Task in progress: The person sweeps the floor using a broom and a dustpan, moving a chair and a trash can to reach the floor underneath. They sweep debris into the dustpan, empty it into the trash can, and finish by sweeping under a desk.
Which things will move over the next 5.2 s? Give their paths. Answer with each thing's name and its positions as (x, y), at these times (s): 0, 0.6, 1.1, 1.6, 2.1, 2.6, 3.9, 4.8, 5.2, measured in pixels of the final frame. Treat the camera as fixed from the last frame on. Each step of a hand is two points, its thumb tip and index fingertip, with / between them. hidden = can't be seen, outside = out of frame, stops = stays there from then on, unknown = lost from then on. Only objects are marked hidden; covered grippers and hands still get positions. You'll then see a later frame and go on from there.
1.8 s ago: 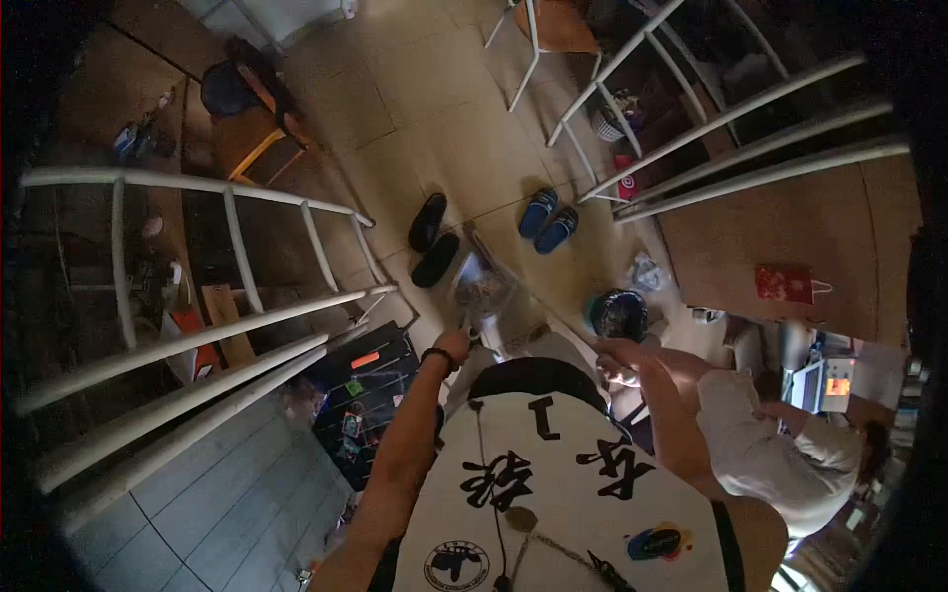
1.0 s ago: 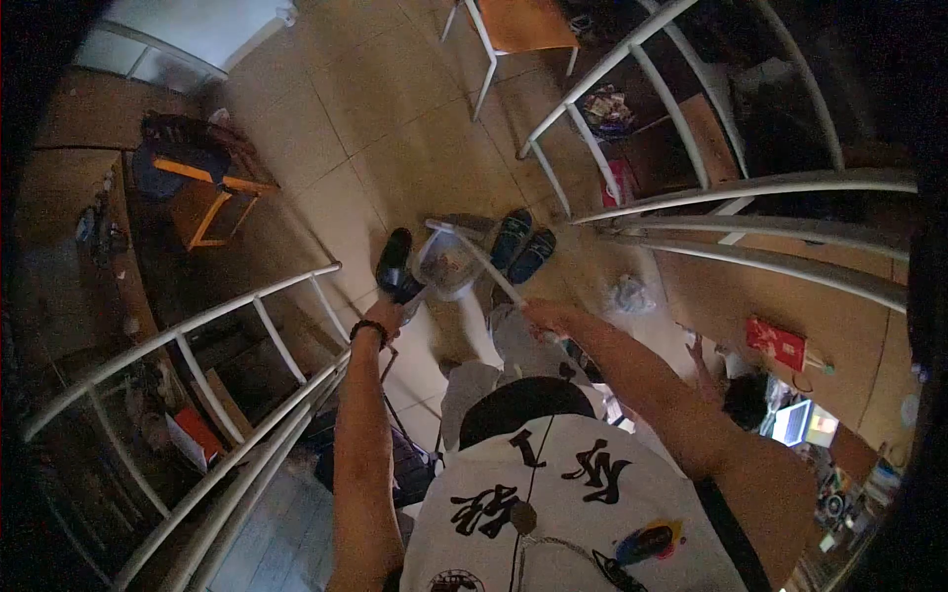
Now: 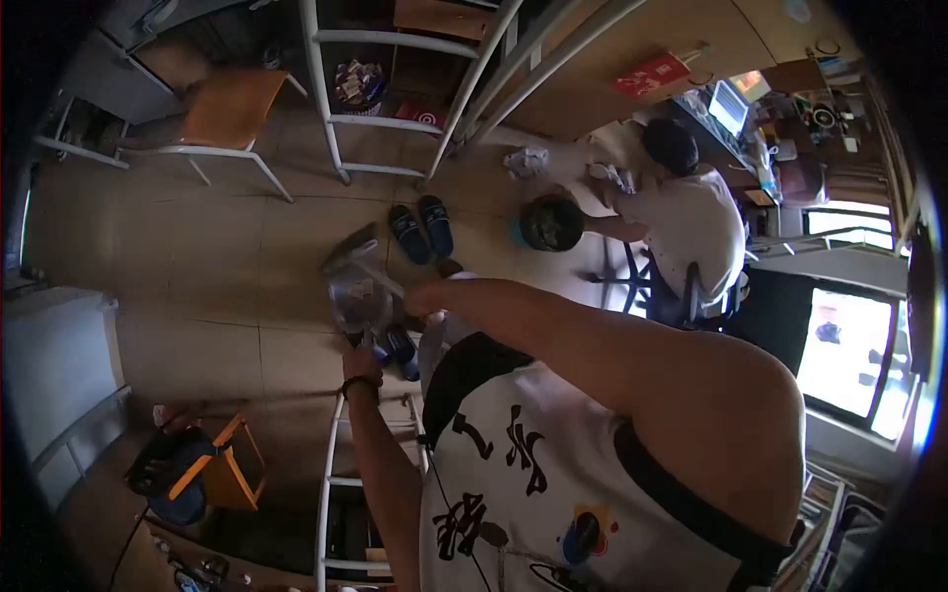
long-handled light blue broom: (376, 274) (295, 198) (287, 148) (336, 231) (488, 380) (614, 342) (637, 235) (686, 336) (649, 358)
long-handled light blue dustpan: (360, 300) (327, 274) (270, 204) (282, 229) (393, 285) (561, 334) (655, 263) (648, 299) (634, 294)
left hand: (374, 359)/(372, 359) (304, 388)/(293, 371) (224, 314)/(219, 313) (189, 259)/(184, 275) (276, 220)/(262, 234) (495, 273)/(475, 281) (628, 247)/(618, 255) (626, 281)/(617, 291) (611, 289)/(608, 301)
right hand: (400, 309)/(402, 311) (404, 238)/(403, 247) (368, 195)/(372, 203) (410, 335)/(411, 351) (457, 453)/(449, 454) (589, 359)/(588, 363) (622, 269)/(621, 274) (681, 379)/(677, 380) (641, 390)/(637, 387)

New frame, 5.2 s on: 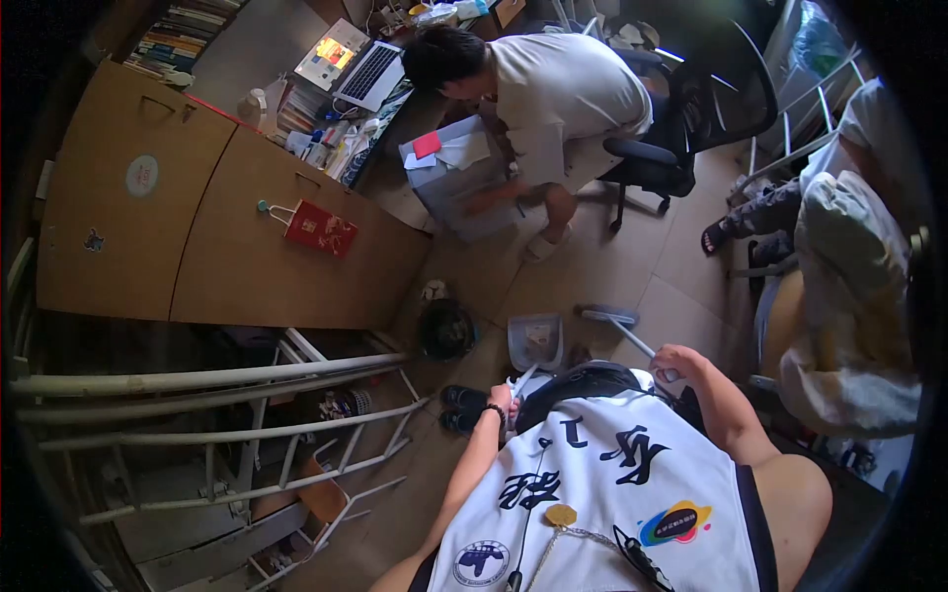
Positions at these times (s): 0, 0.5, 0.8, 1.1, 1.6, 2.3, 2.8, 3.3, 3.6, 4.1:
long-handled light blue broom: (630, 336) (625, 335) (627, 335) (605, 305) (474, 260) (413, 157) (419, 163) (425, 169) (427, 174) (431, 183)
long-handled light blue dustpan: (535, 343) (534, 344) (531, 340) (515, 312) (452, 278) (446, 195) (423, 199) stops
left hand: (506, 385)/(515, 396) (504, 384)/(515, 391) (501, 375)/(512, 382) (487, 353)/(497, 360) (422, 315)/(432, 322) (392, 256)/(401, 264) (394, 248)/(405, 254) (392, 254)/(404, 259) (398, 252)/(411, 256) (403, 255)/(415, 259)
right hand: (656, 373)/(652, 373) (655, 374)/(656, 382) (657, 377)/(658, 380) (648, 349)/(649, 351) (533, 310)/(530, 303) (427, 174)/(432, 178) (402, 176)/(403, 177) (450, 175)/(451, 173) (404, 169)/(405, 169) (456, 198)/(459, 197)

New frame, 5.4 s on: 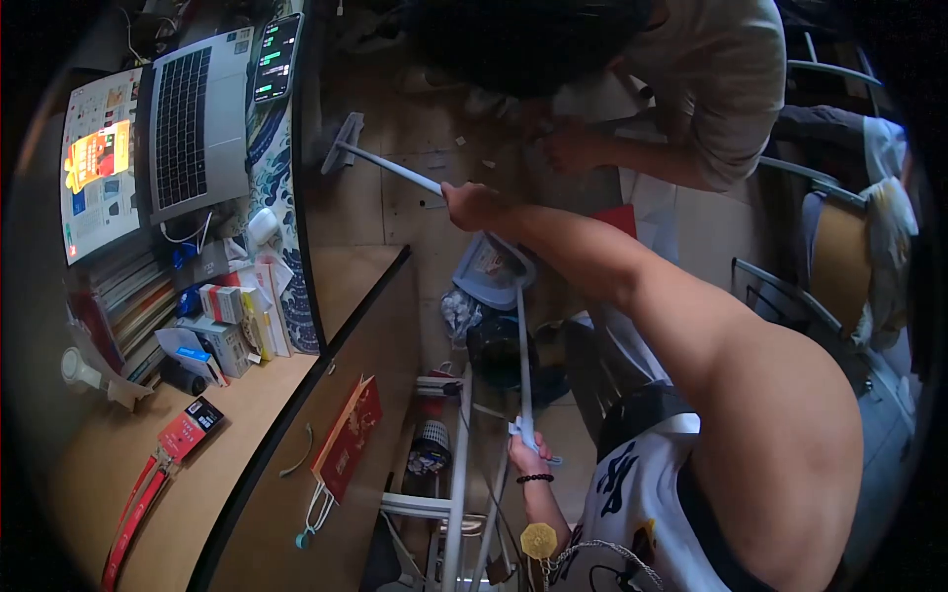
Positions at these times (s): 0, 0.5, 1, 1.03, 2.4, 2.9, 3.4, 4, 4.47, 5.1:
long-handled light blue broom: (400, 172) (451, 214) (437, 160) (443, 166) (479, 229) (483, 240) (463, 262) (476, 241) (498, 271) (497, 275)
long-handled light blue dustpan: (496, 274) (492, 281) (494, 284) (494, 284) (480, 296) (489, 296) (479, 313) (484, 303) (479, 306) (468, 311)
left hand: (513, 429)/(528, 427) (519, 426)/(536, 424) (522, 426)/(532, 411) (522, 426)/(532, 410) (522, 419)/(535, 411) (520, 419)/(536, 420) (522, 427)/(534, 424) (519, 422)/(533, 417) (519, 424)/(526, 406) (513, 418)/(522, 404)
right hand: (450, 199)/(452, 194) (526, 242)/(516, 231) (473, 208)/(475, 205) (476, 213)/(477, 209) (579, 276)/(564, 253) (555, 274)/(545, 256) (525, 291)/(507, 264) (537, 273)/(526, 248) (573, 304)/(567, 299) (448, 268)/(441, 251)

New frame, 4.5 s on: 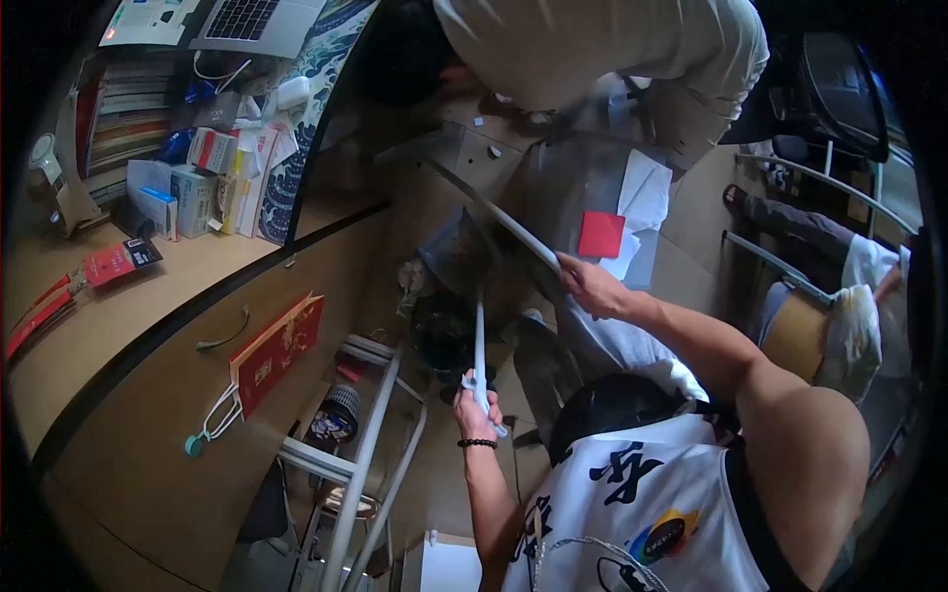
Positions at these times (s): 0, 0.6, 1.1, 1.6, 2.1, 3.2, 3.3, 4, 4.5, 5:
long-handled light blue broom: (501, 218) (495, 225) (491, 230) (443, 183) (481, 198) (498, 248) (486, 191) (543, 317) (530, 301) (493, 274)
long-handled light blue dustpan: (461, 255) (448, 256) (449, 265) (444, 272) (445, 291) (482, 355) (487, 345) (484, 360) (497, 359) (517, 387)
left hand: (466, 386)/(475, 371) (462, 377)/(472, 367) (463, 377)/(473, 365) (462, 381)/(470, 367) (457, 373)/(471, 371) (486, 398)/(500, 404) (489, 392)/(502, 401) (498, 392)/(514, 405) (508, 393)/(519, 403) (548, 424)/(562, 426)
right hand: (563, 270)/(555, 267) (435, 217)/(434, 200) (544, 269)/(546, 260) (510, 232)/(507, 215) (567, 260)/(566, 251) (589, 292)/(579, 283) (548, 248)/(546, 235) (619, 358)/(617, 352) (593, 333)/(595, 332) (589, 300)/(590, 291)

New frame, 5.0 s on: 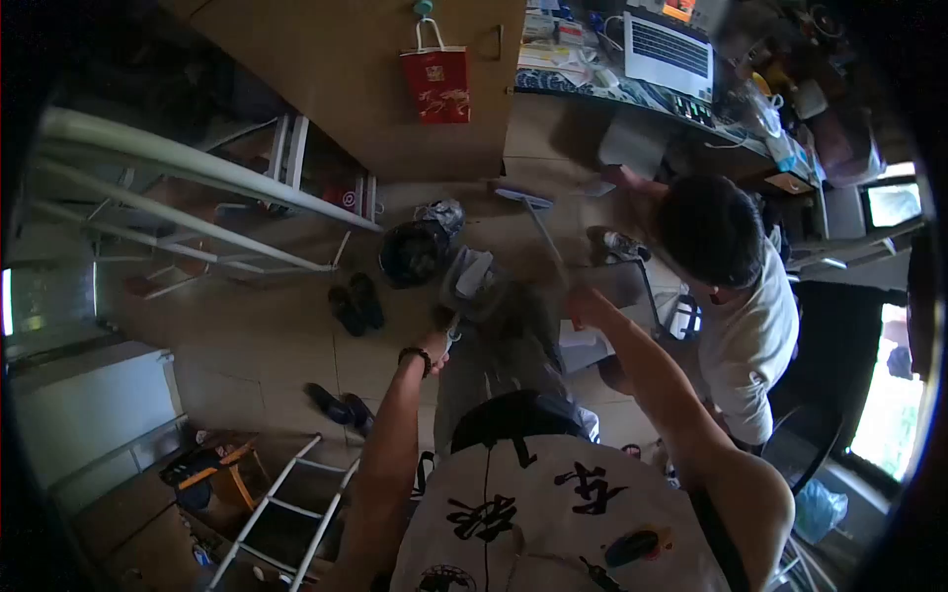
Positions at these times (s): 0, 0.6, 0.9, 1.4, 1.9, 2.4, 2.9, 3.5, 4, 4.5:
long-handled light blue broom: (544, 234) (507, 310) (498, 320) (485, 358) (484, 349) (496, 329) (506, 275) (521, 276) stops
long-handled light blue dustpan: (472, 286) (441, 315) (431, 332) (414, 354) (397, 379) (340, 408) (346, 316) (402, 262) (386, 266) (377, 265)
left hand: (446, 334)/(446, 351) (439, 365)/(444, 379) (446, 380)/(444, 386) (431, 386)/(433, 400) (387, 432)/(385, 445) (295, 490)/(291, 485) (244, 308)/(241, 319) (342, 114)/(322, 124) (365, 88)/(347, 92) (361, 81)/(342, 83)
right hand: (557, 313)/(561, 312) (545, 370)/(540, 365) (557, 386)/(555, 383) (529, 406)/(530, 403) (531, 397)/(533, 403) (541, 370)/(541, 376) (536, 324)/(538, 326) (541, 338)/(544, 331) (531, 343)/(538, 340) (526, 342)/(529, 339)

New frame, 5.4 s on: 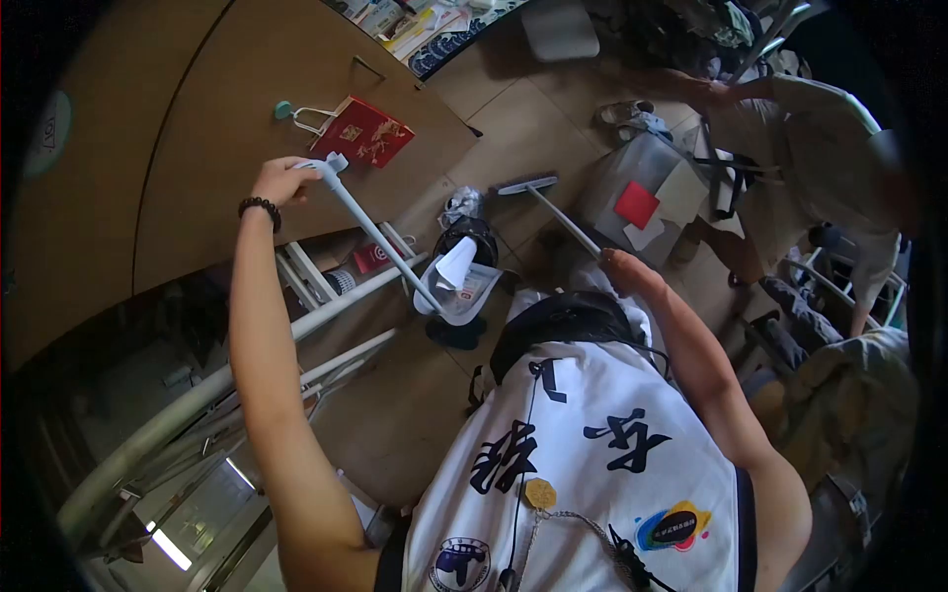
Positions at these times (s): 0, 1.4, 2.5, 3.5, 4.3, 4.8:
long-handled light blue broom: (564, 221) (573, 226) (568, 229) (577, 226) (567, 99) (543, 49)
long-handled light blue dustpan: (453, 292) (428, 306) (433, 333) (474, 298) (572, 135) (533, 140)
left hand: (318, 174)/(318, 174) (270, 193)/(290, 189) (253, 182)/(265, 196) (201, 236)/(218, 217) (424, 77)/(434, 87) (413, 125)/(413, 136)
right hand: (611, 281)/(614, 268) (609, 291)/(611, 285) (599, 281)/(601, 275) (603, 285)/(603, 272) (576, 137)/(573, 137) (541, 73)/(543, 69)

